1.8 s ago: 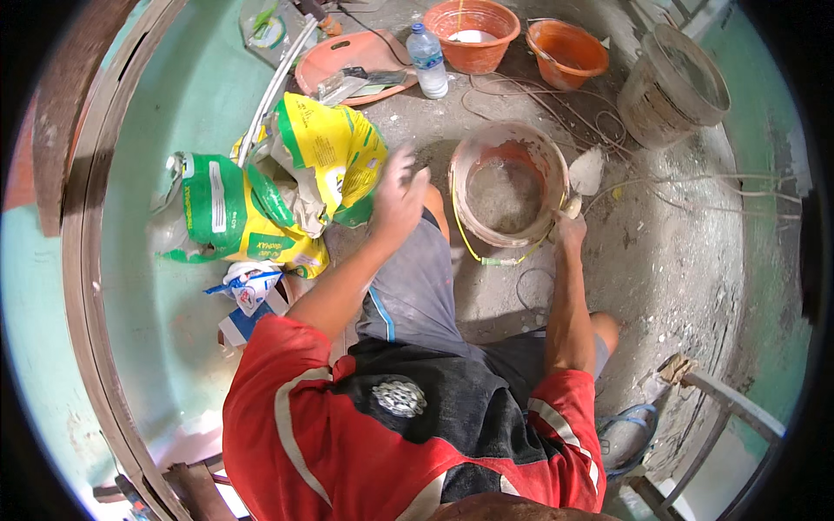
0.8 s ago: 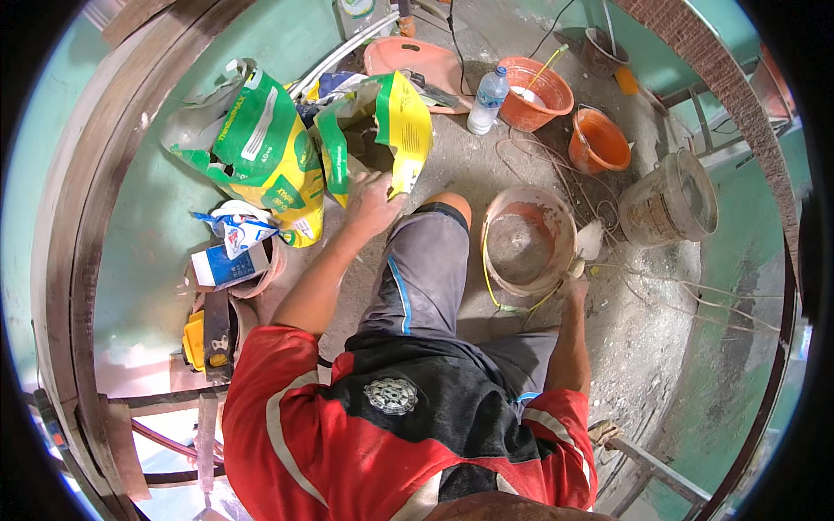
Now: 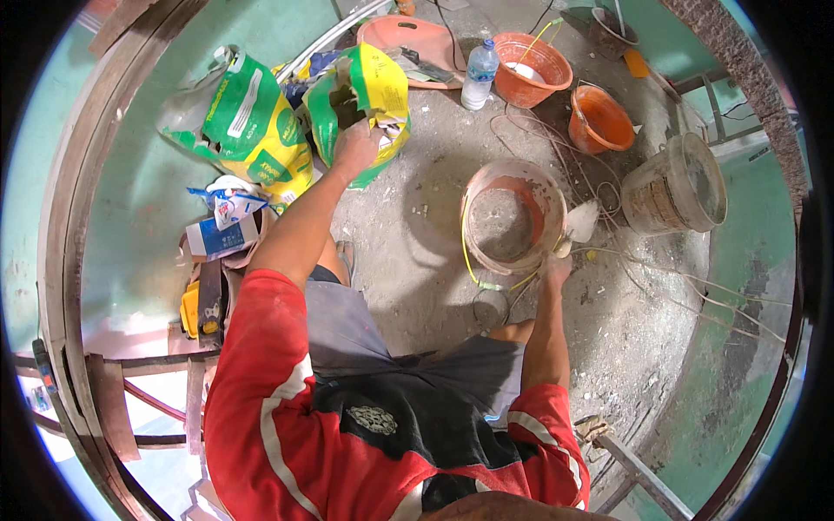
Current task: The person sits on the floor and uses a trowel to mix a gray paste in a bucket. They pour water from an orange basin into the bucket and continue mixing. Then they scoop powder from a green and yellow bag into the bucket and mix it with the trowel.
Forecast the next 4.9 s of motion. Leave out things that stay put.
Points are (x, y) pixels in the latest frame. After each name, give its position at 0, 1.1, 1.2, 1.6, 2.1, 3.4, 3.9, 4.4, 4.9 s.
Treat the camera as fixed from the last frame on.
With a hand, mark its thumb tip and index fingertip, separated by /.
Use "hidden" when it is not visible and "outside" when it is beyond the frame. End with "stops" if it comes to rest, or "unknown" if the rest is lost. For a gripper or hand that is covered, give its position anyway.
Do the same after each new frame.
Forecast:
green and yellow powder bag: (358, 111) (407, 185) (407, 185) (407, 185) (414, 197) (418, 199) (408, 202) (401, 205) (411, 212)
wooden-handled trowel: (575, 232) (580, 229) (580, 231) (605, 232) (450, 135) hidden hidden hidden (401, 208)
left hand: (387, 133)/(381, 129) (296, 173)/(294, 135) (279, 176)/(276, 140) (403, 218)/(404, 202) (404, 240)/(396, 239) (368, 209)/(368, 203) (391, 175)/(396, 165) (371, 190)/(377, 173) (363, 212)/(369, 203)
right hand: (547, 251)/(555, 248) (551, 248)/(560, 243) (551, 248)/(560, 241) (560, 255)/(571, 253) (431, 206)/(447, 185) (427, 199)/(431, 192) (443, 213)/(446, 203) (422, 212)/(427, 202) (404, 219)/(413, 209)

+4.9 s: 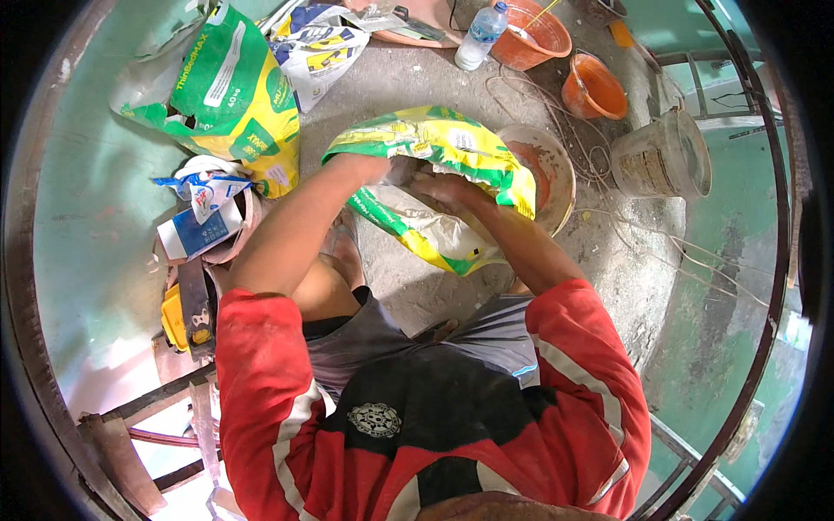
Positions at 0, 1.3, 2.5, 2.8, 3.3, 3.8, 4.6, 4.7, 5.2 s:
green and yellow powder bag: (433, 182) (440, 163) (438, 145) (437, 146) (440, 149) (425, 161) (434, 170) stops
wooden-handled trowel: (407, 176) (459, 163) (549, 192) (550, 204) (586, 216) (451, 138) hidden hidden hidden
left hand: (373, 184)/(376, 173) (370, 84)/(353, 91) (362, 79)/(345, 81) (361, 79)/(343, 83) (365, 80)/(349, 78) (373, 84)/(352, 94) (381, 93)/(362, 106) (382, 93)/(362, 106) (376, 98)/(357, 109)
right hand: (412, 188)/(418, 176) (500, 217)/(496, 190) (554, 207)/(551, 215) (560, 200)/(552, 208) (598, 213)/(589, 206) (506, 177)/(501, 164) (429, 176)/(434, 172) (427, 178)/(434, 178) (398, 177)/(403, 175)

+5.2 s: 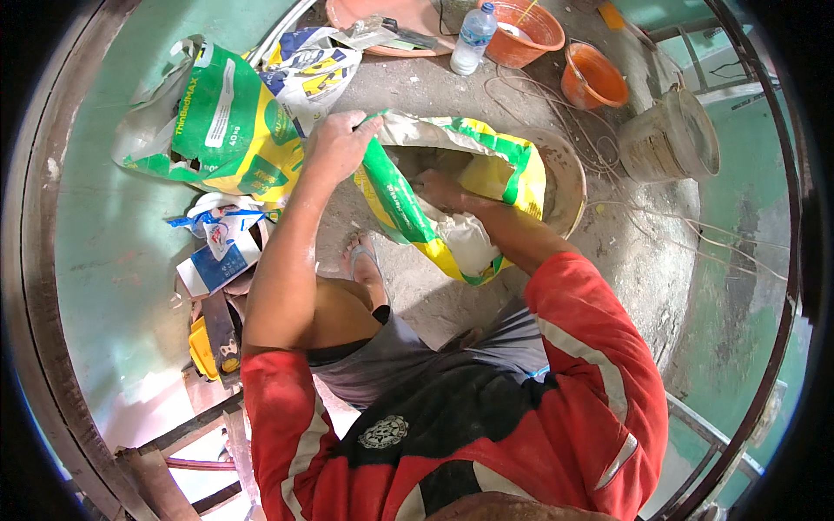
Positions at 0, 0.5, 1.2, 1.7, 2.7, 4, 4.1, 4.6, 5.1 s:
green and yellow powder bag: (447, 193) (459, 186) (450, 175) (450, 173) (447, 162) (451, 170) stops
wooden-handled trowel: hidden (433, 174) (473, 180) (514, 173) (563, 195) (611, 153) (566, 170) (485, 156) (445, 151)
left hand: (379, 120)/(362, 132) (388, 115)/(370, 123) (380, 98)/(362, 109) (387, 99)/(373, 108) (372, 98)/(349, 112) (387, 106)/(369, 114) (383, 101)/(368, 106) (393, 113)/(377, 121) (382, 119)/(371, 125)
right hand: (411, 191)/(416, 187) (453, 197)/(457, 193) (512, 224)/(503, 202) (563, 233)/(545, 197) (570, 204)/(565, 212) (661, 215)/(644, 181) (625, 226)/(609, 175) (463, 161)/(460, 150) (469, 166)/(471, 160)

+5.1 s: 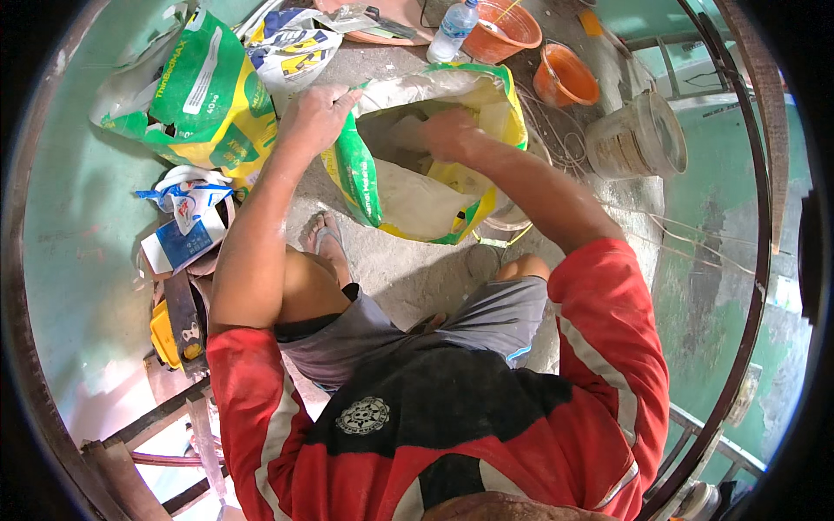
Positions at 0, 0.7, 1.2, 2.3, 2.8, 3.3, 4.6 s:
green and yellow powder bag: (422, 154) (426, 161) (423, 169) (425, 175) (423, 160) (416, 147) (418, 140)
wooden-handled trowel: (414, 134) (425, 144) hidden (381, 160) (418, 149) (514, 138) (538, 191)
left hand: (359, 94)/(346, 102) (358, 92)/(342, 97) (354, 100)/(337, 110) (355, 96)/(339, 103) (356, 82)/(338, 86) (344, 71)/(327, 83) (343, 73)/(322, 86)
right hand: (437, 149)/(439, 144) (439, 161)/(440, 155) (412, 163)/(413, 157) (399, 178)/(396, 171) (450, 182)/(449, 168) (567, 201)/(551, 168) (551, 194)/(541, 198)

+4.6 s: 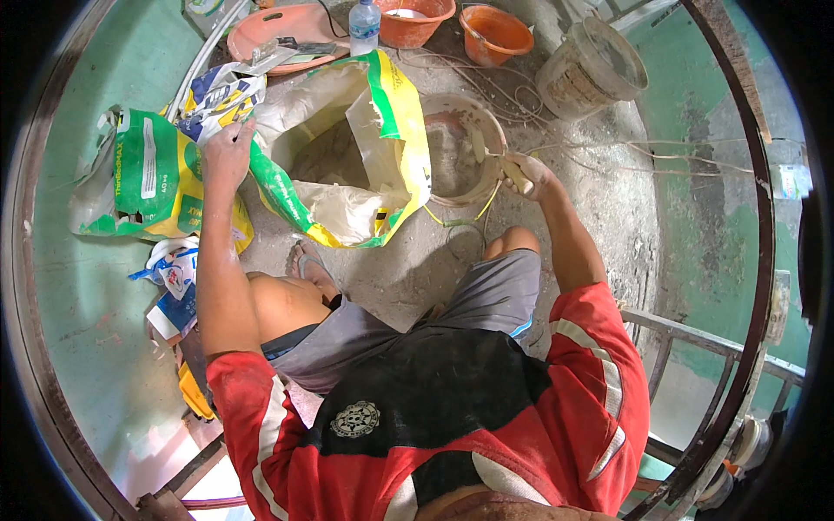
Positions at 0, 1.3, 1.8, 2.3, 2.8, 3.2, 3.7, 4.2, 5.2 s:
green and yellow powder bag: (344, 151) (351, 173) (352, 172) (355, 168) (350, 175) (354, 171) (355, 177) (357, 177) (352, 158)
wooden-handled trowel: (493, 156) (363, 152) (364, 151) hidden hidden hidden hidden (336, 180) (362, 139)
left hand: (253, 120)/(244, 136) (268, 131)/(259, 138) (269, 128)/(261, 140) (273, 128)/(265, 141) (273, 139)/(267, 153) (287, 138)/(277, 150) (285, 144)/(274, 156) (276, 139)/(269, 150) (273, 108)/(267, 124)
right hand: (507, 155)/(498, 162) (353, 191)/(357, 190) (363, 189)/(368, 185) (374, 150)/(376, 147) (341, 157)/(343, 146) (352, 173)/(351, 167) (333, 193)/(328, 188) (349, 189)/(354, 187) (416, 169)/(417, 157)

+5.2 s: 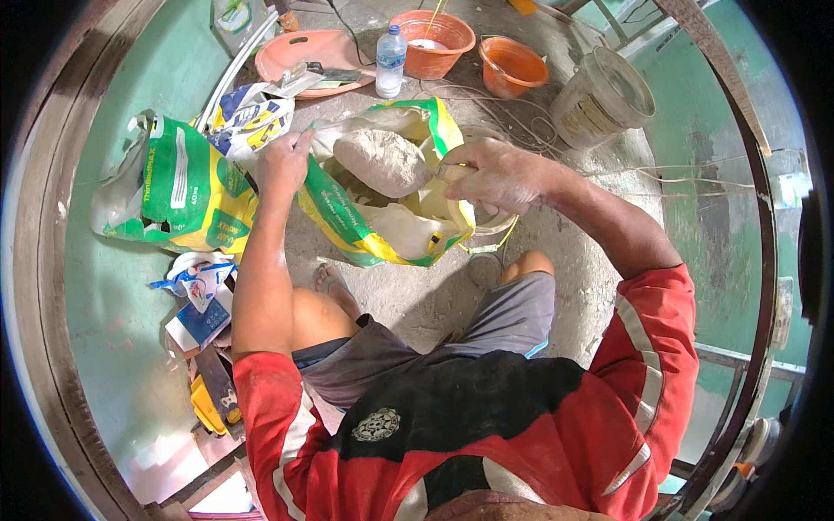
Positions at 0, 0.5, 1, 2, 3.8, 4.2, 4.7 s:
green and yellow powder bag: (384, 185) (383, 180) (381, 175) (380, 177) (388, 192) (386, 199) (391, 206)
wooden-handled trowel: (404, 167) (504, 132) (504, 181) (521, 180) (398, 168) (386, 183) (375, 198)
left hand: (311, 131)/(302, 146) (299, 133)/(290, 144) (298, 136)/(288, 147) (293, 140)/(284, 151) (333, 156)/(318, 173) (326, 165)/(313, 174) (320, 174)/(311, 176)
right hand: (456, 197)/(453, 185) (551, 175)/(539, 162) (513, 198)/(514, 197) (531, 176)/(527, 184) (418, 178)/(419, 175) (395, 188)/(397, 183) (396, 203)/(403, 202)

